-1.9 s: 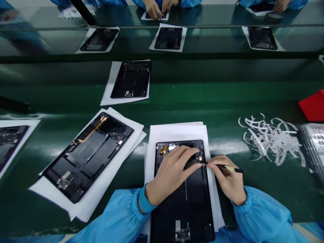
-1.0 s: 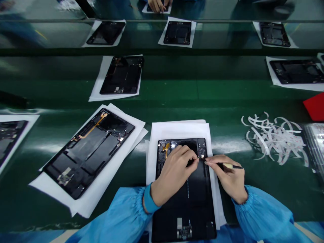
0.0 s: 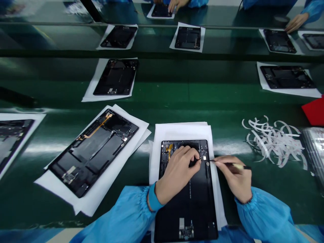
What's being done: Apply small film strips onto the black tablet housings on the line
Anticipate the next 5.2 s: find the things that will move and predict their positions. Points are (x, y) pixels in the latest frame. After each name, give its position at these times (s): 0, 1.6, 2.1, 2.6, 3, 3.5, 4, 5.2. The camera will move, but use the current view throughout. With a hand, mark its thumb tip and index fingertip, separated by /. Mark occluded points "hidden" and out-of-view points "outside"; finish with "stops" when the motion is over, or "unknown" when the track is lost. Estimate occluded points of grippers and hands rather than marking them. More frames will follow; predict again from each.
black tweezers with tape wrap: (234, 165) hidden outside (212, 202) (307, 157) (212, 169) (201, 157) (194, 152)
narrow dark film strip: (190, 190) (190, 229) (196, 219) (196, 206) (195, 196) (195, 184) (192, 176) (193, 175)
white backing strip: hidden (189, 222) (196, 215) (200, 196) (285, 148) hidden hidden hidden
left hand: (197, 159)/(198, 160) (195, 238)/(197, 239) (193, 237)/(204, 233) unknown
right hand: (220, 162)/(219, 164) outside outside/(198, 227) (217, 193)/(200, 187) (284, 157)/(273, 149) (201, 174)/(197, 154) (193, 162)/(187, 147) (196, 152)/(187, 151)

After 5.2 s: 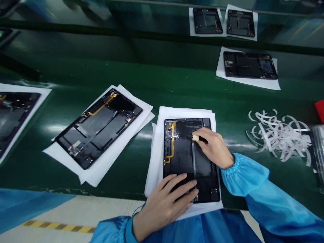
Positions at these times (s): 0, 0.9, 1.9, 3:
black tweezers with tape wrap: (196, 138) (197, 137) (196, 137) (219, 157)
left hand: (192, 200)/(198, 192) (198, 204)/(193, 187) (198, 203)/(192, 189) (158, 154)/(154, 152)
right hand: (199, 138)/(189, 137) (200, 138)/(191, 136) (201, 138)/(190, 136) (213, 157)/(218, 162)

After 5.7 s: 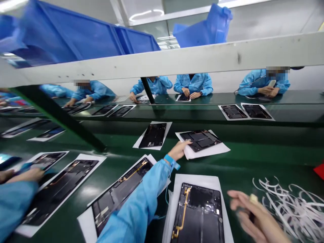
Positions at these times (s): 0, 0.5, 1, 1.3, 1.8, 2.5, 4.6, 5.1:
black tablet housing: (200, 140) (200, 221) (200, 231) stops
white liner sheet: (202, 144) (203, 220) (202, 234) (201, 240) stops
black tweezers with tape wrap: (253, 201) (233, 208) (249, 209) (231, 200) (235, 203) (230, 199) outside (223, 238)
narrow dark film strip: hidden (202, 221) (201, 225) (202, 230) (202, 230) (202, 230) outside outside
right hand: (237, 192)/(228, 192) (215, 207)/(213, 200) (244, 198)/(232, 205) (218, 200)/(219, 203) (221, 199)/(221, 202) (217, 199)/(217, 200) outside (230, 231)/(216, 221)

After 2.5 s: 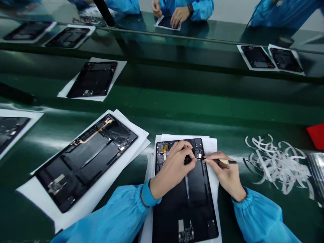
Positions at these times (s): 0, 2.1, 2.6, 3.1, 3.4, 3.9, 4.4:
black tweezers with tape wrap: (222, 161) outside (209, 194) (309, 197) (207, 200) (194, 172) (190, 162)
narrow dark film strip: (187, 188) (191, 226) (189, 218) (187, 209) (185, 204) (185, 191) (187, 186)
white backing strip: hidden (196, 223) (199, 201) (297, 176) hidden hidden hidden
left hand: (193, 158)/(194, 161) outside unknown
right hand: (206, 160)/(206, 161) outside/(195, 242) (217, 188)/(203, 181) (312, 198)/(305, 172) (192, 203)/(188, 176) (183, 174)/(183, 172) (185, 165)/(184, 164)

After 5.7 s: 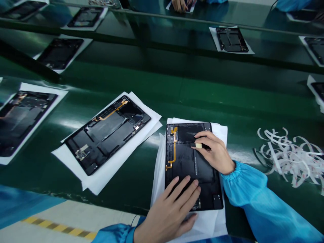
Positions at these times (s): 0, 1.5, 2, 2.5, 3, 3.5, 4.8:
white liner sheet: (193, 173) (193, 173) (193, 173) (193, 173) (193, 173) (193, 173) (193, 180)
black tweezers with tape wrap: (199, 145) (199, 145) (220, 159) (206, 139) (206, 136) (213, 147) (225, 184)
left hand: (198, 215)/(200, 190) (201, 223)/(199, 189) (198, 168)/(194, 155) (190, 142)/(188, 133) (192, 143)/(189, 131) (192, 142)/(189, 130) (161, 170)/(162, 171)
right hand: (197, 146)/(193, 145) (202, 145)/(194, 141) (214, 156)/(214, 157) (202, 145)/(203, 138) (204, 141)/(203, 137) (208, 148)/(207, 146) (216, 180)/(215, 184)

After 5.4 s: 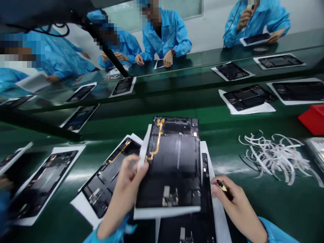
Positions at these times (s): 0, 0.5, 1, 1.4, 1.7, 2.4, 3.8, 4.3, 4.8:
black tablet housing: (171, 162) (164, 111) (156, 114) stops
white liner sheet: (168, 169) (166, 112) (157, 114) stops
black tweezers with tape wrap: (224, 188) (228, 174) (226, 171) (227, 178) (227, 177) (227, 172) (225, 178) (227, 179) (239, 174)
left hand: (147, 163)/(141, 160) (155, 107)/(153, 105) (196, 172)/(200, 163) (201, 168)/(202, 169) (198, 171)/(199, 172) (198, 170)/(199, 172) (197, 172)/(199, 174) (197, 172)/(198, 174) (199, 172)/(199, 169)
right hand: (212, 186)/(211, 189) (220, 170)/(223, 181) (213, 170)/(213, 173) (215, 176)/(212, 176) (216, 175)/(212, 174) (215, 169)/(213, 170) (212, 175)/(210, 175) (216, 176)/(213, 176) (226, 168)/(218, 172)

